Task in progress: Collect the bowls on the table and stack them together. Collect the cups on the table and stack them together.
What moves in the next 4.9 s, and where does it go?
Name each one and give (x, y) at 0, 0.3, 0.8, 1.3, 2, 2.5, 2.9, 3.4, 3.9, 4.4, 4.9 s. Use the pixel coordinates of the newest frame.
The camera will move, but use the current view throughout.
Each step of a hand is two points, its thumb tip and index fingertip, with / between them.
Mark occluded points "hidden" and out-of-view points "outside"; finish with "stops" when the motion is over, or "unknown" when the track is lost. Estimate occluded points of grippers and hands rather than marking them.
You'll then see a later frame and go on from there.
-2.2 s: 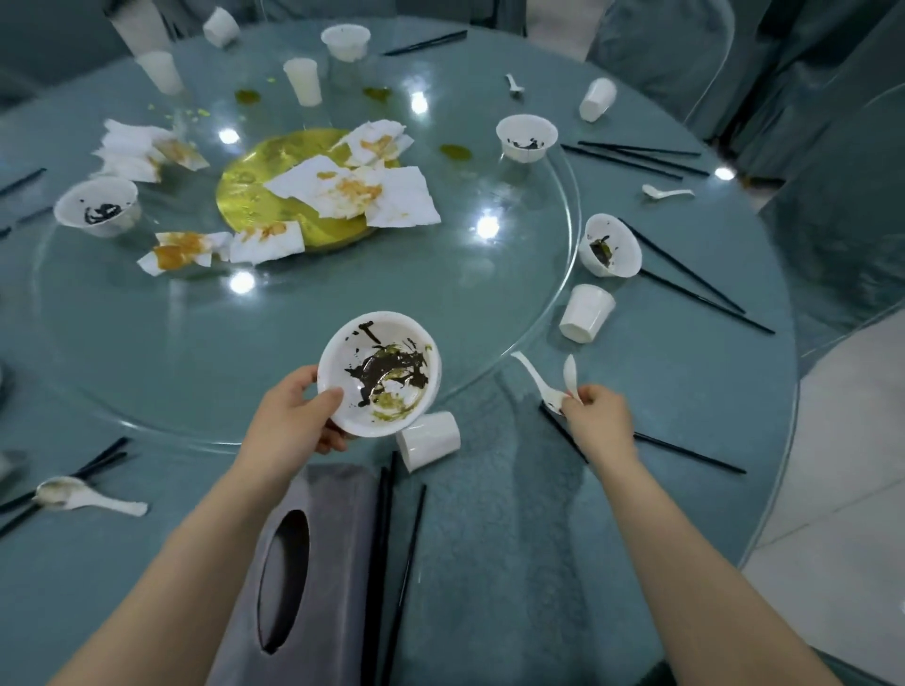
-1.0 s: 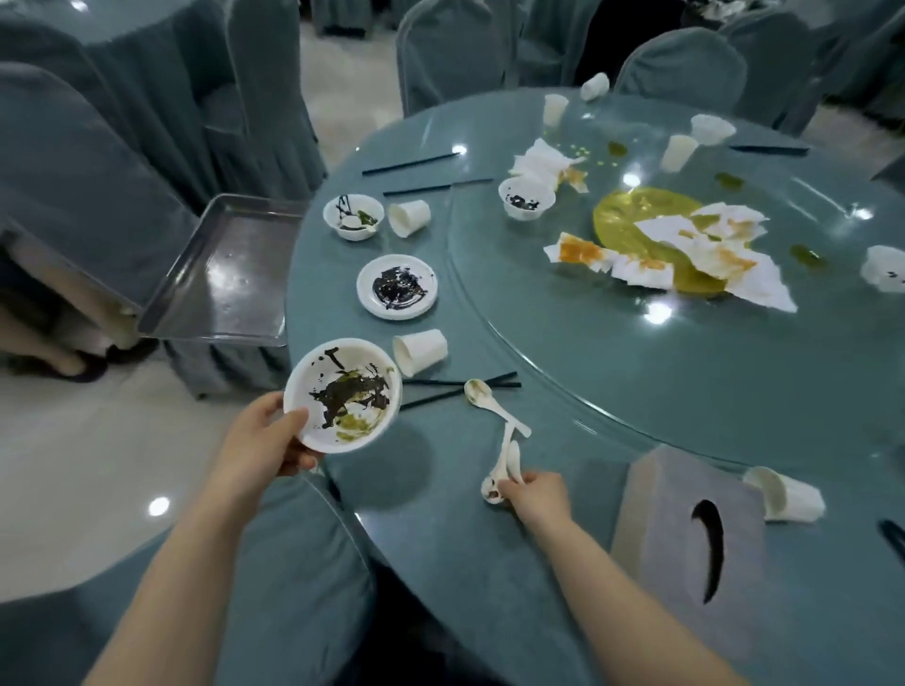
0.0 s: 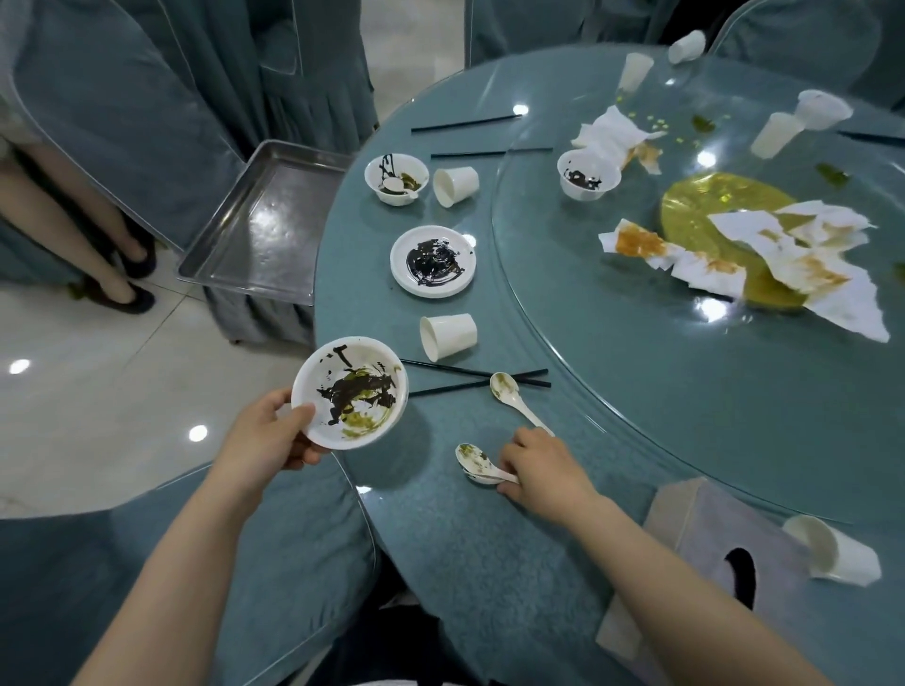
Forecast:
white bowl with dark and green sauce stains: (349, 392) (356, 391) (368, 394) (352, 398) (354, 386) (368, 368) (498, 391) (593, 424) (635, 442) (675, 465) (723, 513)
pair of white soup spoons: (482, 465) (485, 481) (493, 487) (517, 412) hidden hidden hidden hidden hidden (517, 397) (517, 397)
white paper cup: (448, 337) (448, 337) (448, 337) (448, 337) (443, 340) (476, 344) (719, 439) (872, 559) (809, 517) (895, 567) outside
white paper cup: (833, 552) (833, 552) (833, 552) (833, 552) (833, 552) (833, 552) (833, 552) (833, 552) (788, 540) (856, 583) (896, 627)
left hand: (307, 407)/(316, 393) (315, 407)/(323, 391) (326, 406)/(334, 391) (310, 411)/(320, 398) (308, 396)/(319, 386) (324, 374)/(334, 366) (455, 380)/(465, 374) (551, 412)/(560, 411) (595, 432)/(599, 427) (638, 454)/(642, 447) (677, 496)/(690, 493)
right hand: (495, 482)/(501, 466) (499, 489)/(503, 479) (516, 489)/(515, 474) (530, 435)/(530, 426) (467, 353)/(453, 303) (473, 366)/(485, 328) (690, 458)/(745, 423) (840, 558)/(883, 564) (792, 533)/(825, 517) (864, 573)/outside outside

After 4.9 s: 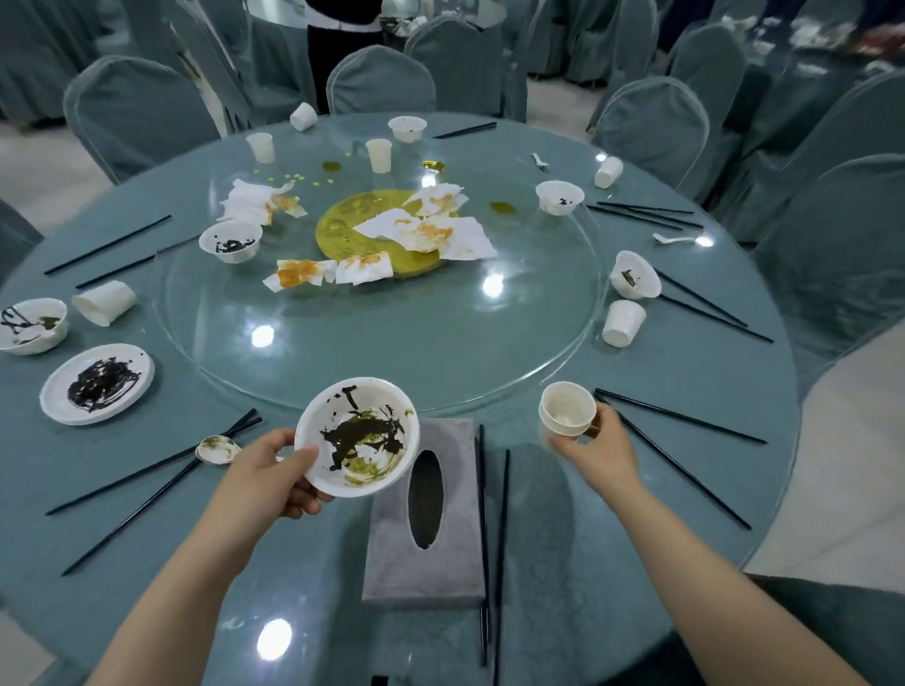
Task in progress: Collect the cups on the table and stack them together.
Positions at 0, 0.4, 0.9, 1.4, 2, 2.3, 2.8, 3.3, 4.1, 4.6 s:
white bowl with dark and green sauce stains: (356, 437) (407, 500) (709, 657) outside outside outside (799, 313) (653, 272) (651, 287) (659, 364)
white paper cup: (567, 410) (669, 529) outside outside outside outside outside (808, 233) (670, 257) (637, 293)
white paper cup: (560, 433) (638, 552) outside outside outside outside outside (806, 251) (675, 271) (639, 305)
white bowl with dark green residue: (635, 276) (635, 276) (635, 276) (635, 276) (635, 276) (635, 276) (635, 276) (651, 282) (682, 294) hidden
left hand: (311, 448)/(323, 439) (352, 503)/(365, 492) (637, 634)/(649, 625) outside outside outside (805, 332)/(789, 330) (659, 284)/(638, 285) (663, 302)/(650, 299) (686, 380)/(667, 389)
right hand: (545, 434)/(577, 408) (632, 556)/(688, 517) outside outside outside outside outside (805, 248)/(795, 234) (681, 270)/(659, 255) (652, 310)/(625, 291)

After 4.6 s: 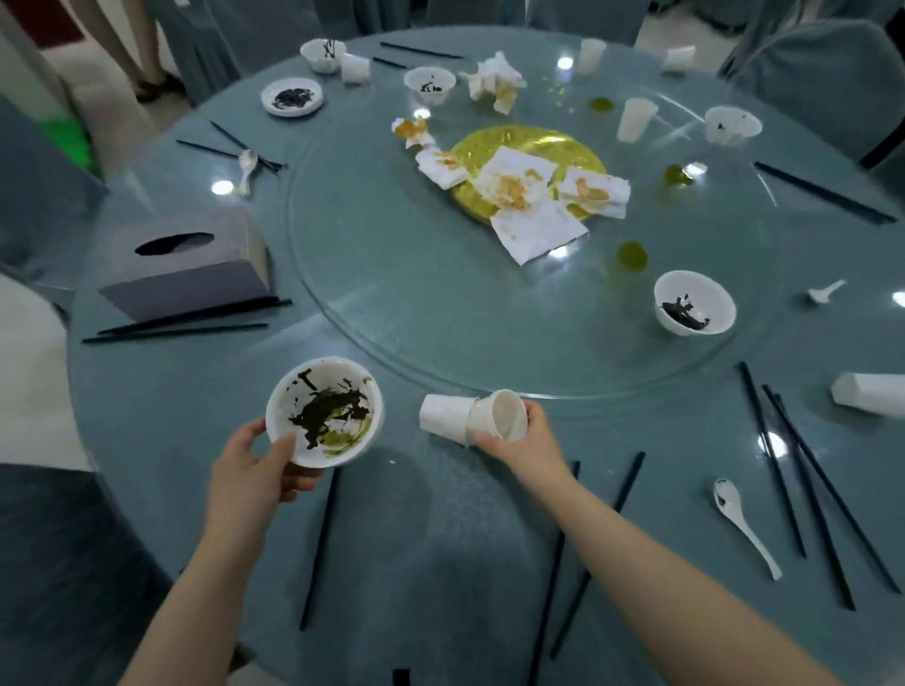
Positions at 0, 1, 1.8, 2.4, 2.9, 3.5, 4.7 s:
white bowl with dark and green sauce stains: (324, 412) (292, 405) (631, 310) (684, 300) (705, 318) (760, 338) (749, 309)
white paper cup: (501, 417) (433, 418) (829, 458) (903, 436) outside outside outside
white paper cup: (447, 417) (427, 444) (776, 459) (848, 434) outside (898, 387) hidden
white bowl with black sauce smear: (694, 303) (694, 303) (694, 303) (666, 335) hidden hidden hidden
left hand: (291, 434)/(280, 415) (253, 420)/(245, 404) (595, 312)/(593, 301) (658, 306)/(653, 298) (672, 329)/(685, 325) (722, 341)/(733, 343) (703, 311)/(715, 309)
right hand: (470, 438)/(506, 406) (418, 449)/(431, 400) (774, 466)/(828, 446) (851, 439)/outside outside (900, 389)/outside (856, 368)/outside

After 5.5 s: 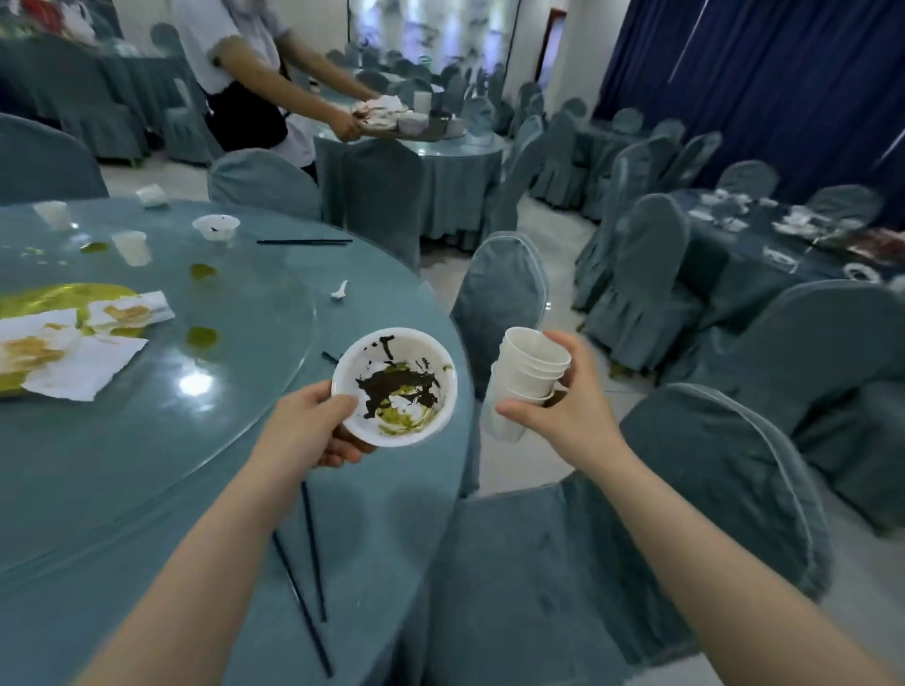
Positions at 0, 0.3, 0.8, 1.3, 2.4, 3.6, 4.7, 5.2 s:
white bowl with dark and green sauce stains: (394, 386) (612, 411) outside outside (793, 282) (533, 264) (463, 221) (409, 189)
white paper cup: (533, 359) (799, 448) outside outside (827, 257) (553, 210) (475, 157) (423, 138)
white paper cup: (506, 410) (750, 497) outside outside (825, 283) (560, 233) (483, 177) (431, 155)
left hand: (352, 404)/(368, 403) (572, 427)/(585, 429) outside outside (787, 292)/(793, 274) (542, 274)/(534, 270) (470, 227)/(461, 225) (417, 196)/(406, 195)
right hand: (498, 412)/(541, 340) (745, 494)/(812, 411) outside outside (832, 286)/(821, 249) (562, 233)/(547, 203) (482, 176)/(472, 152) (431, 154)/(419, 134)

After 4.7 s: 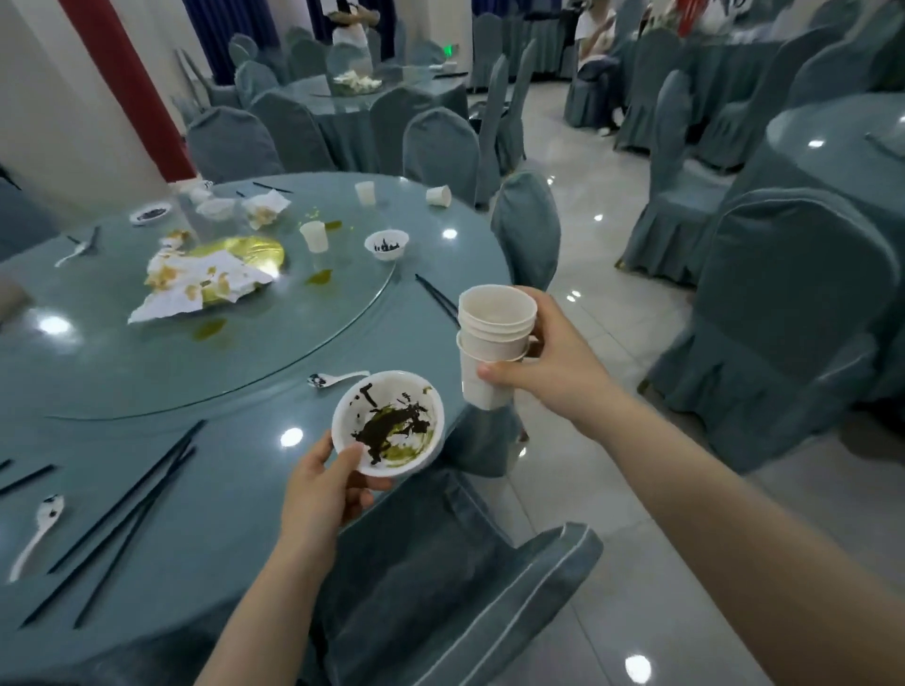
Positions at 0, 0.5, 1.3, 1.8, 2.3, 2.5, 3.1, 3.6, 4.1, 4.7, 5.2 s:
white bowl with dark and green sauce stains: (387, 423) (537, 302) (481, 200) (406, 223) (394, 240) (370, 236) (315, 246) (331, 246) (414, 230) (457, 194) (458, 168)
white paper cup: (496, 314) (630, 215) (542, 142) (464, 172) (431, 187) (399, 183) (313, 205) (348, 216) (473, 177) (524, 136) (496, 135)
white paper cup: (488, 375) (626, 257) (540, 170) (466, 195) (431, 207) (401, 205) hidden hidden hidden hidden hidden
white paper cup: (314, 236) (314, 236) (314, 236) (314, 236) (314, 236) (314, 236) (326, 239) (356, 248) (467, 208) (508, 165) (485, 156)
white bowl with black sauce streaks: (386, 245) (386, 245) (386, 245) hidden hidden hidden hidden hidden hidden (476, 197) (472, 171)
left hand: (357, 446)/(364, 427) (521, 320)/(514, 308) (480, 216)/(478, 208) (402, 237)/(396, 229) (391, 252)/(389, 249) (371, 249)/(369, 241) (323, 260)/(316, 253) (344, 260)/(338, 257) (425, 249)/(418, 243) (463, 208)/(462, 207) (466, 179)/(465, 178)
right hand: (475, 369)/(497, 298) (619, 256)/(627, 205) (539, 167)/(533, 148) (463, 190)/(457, 179) (431, 206)/(426, 193) (401, 202)/(395, 191) (320, 222)/(310, 210) (357, 231)/(346, 221) (477, 200)/(469, 189) (522, 158)/(513, 144) (501, 150)/(487, 133)

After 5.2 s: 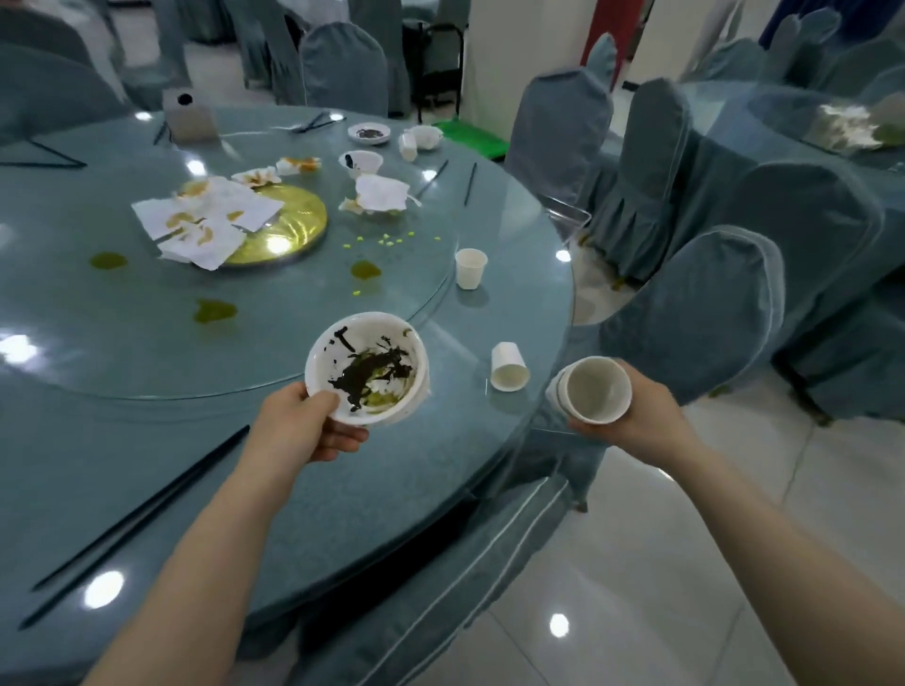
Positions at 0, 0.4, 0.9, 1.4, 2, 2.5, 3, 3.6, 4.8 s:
white bowl with dark and green sauce stains: (366, 368) (380, 365) (397, 353) (392, 331) (419, 300) (482, 281) (634, 272) (787, 199) (610, 109)
white paper cup: (595, 390) (526, 411) (509, 357) (514, 217) (473, 242) (546, 232) (747, 208) outside (661, 62)
white paper cup: (559, 395) (508, 388) hidden hidden hidden hidden hidden hidden hidden
white paper cup: (509, 366) (509, 366) (485, 333) (482, 239) hidden hidden hidden hidden hidden
white paper cup: (470, 269) (470, 269) (470, 269) (470, 269) (478, 277) (542, 268) (711, 271) (894, 192) (648, 101)
white bowl with black sauce streaks: (414, 399) (421, 391) (449, 362) (457, 324) (464, 289) (527, 279) (679, 284) (817, 213) (633, 109)
left hand: (330, 402)/(345, 398) (346, 389)/(363, 386) (378, 388)/(389, 381) (375, 358)/(386, 353) (419, 321)/(423, 319) (477, 304)/(482, 303) (622, 301)/(626, 291) (779, 220)/(775, 206) (614, 121)/(613, 117)
right hand: (565, 426)/(581, 367) (531, 428)/(508, 379) (518, 371)/(493, 335) (495, 246)/(499, 224) (476, 268)/(466, 253) (545, 265)/(541, 249) (738, 244)/(723, 222) outside (663, 78)/(646, 74)

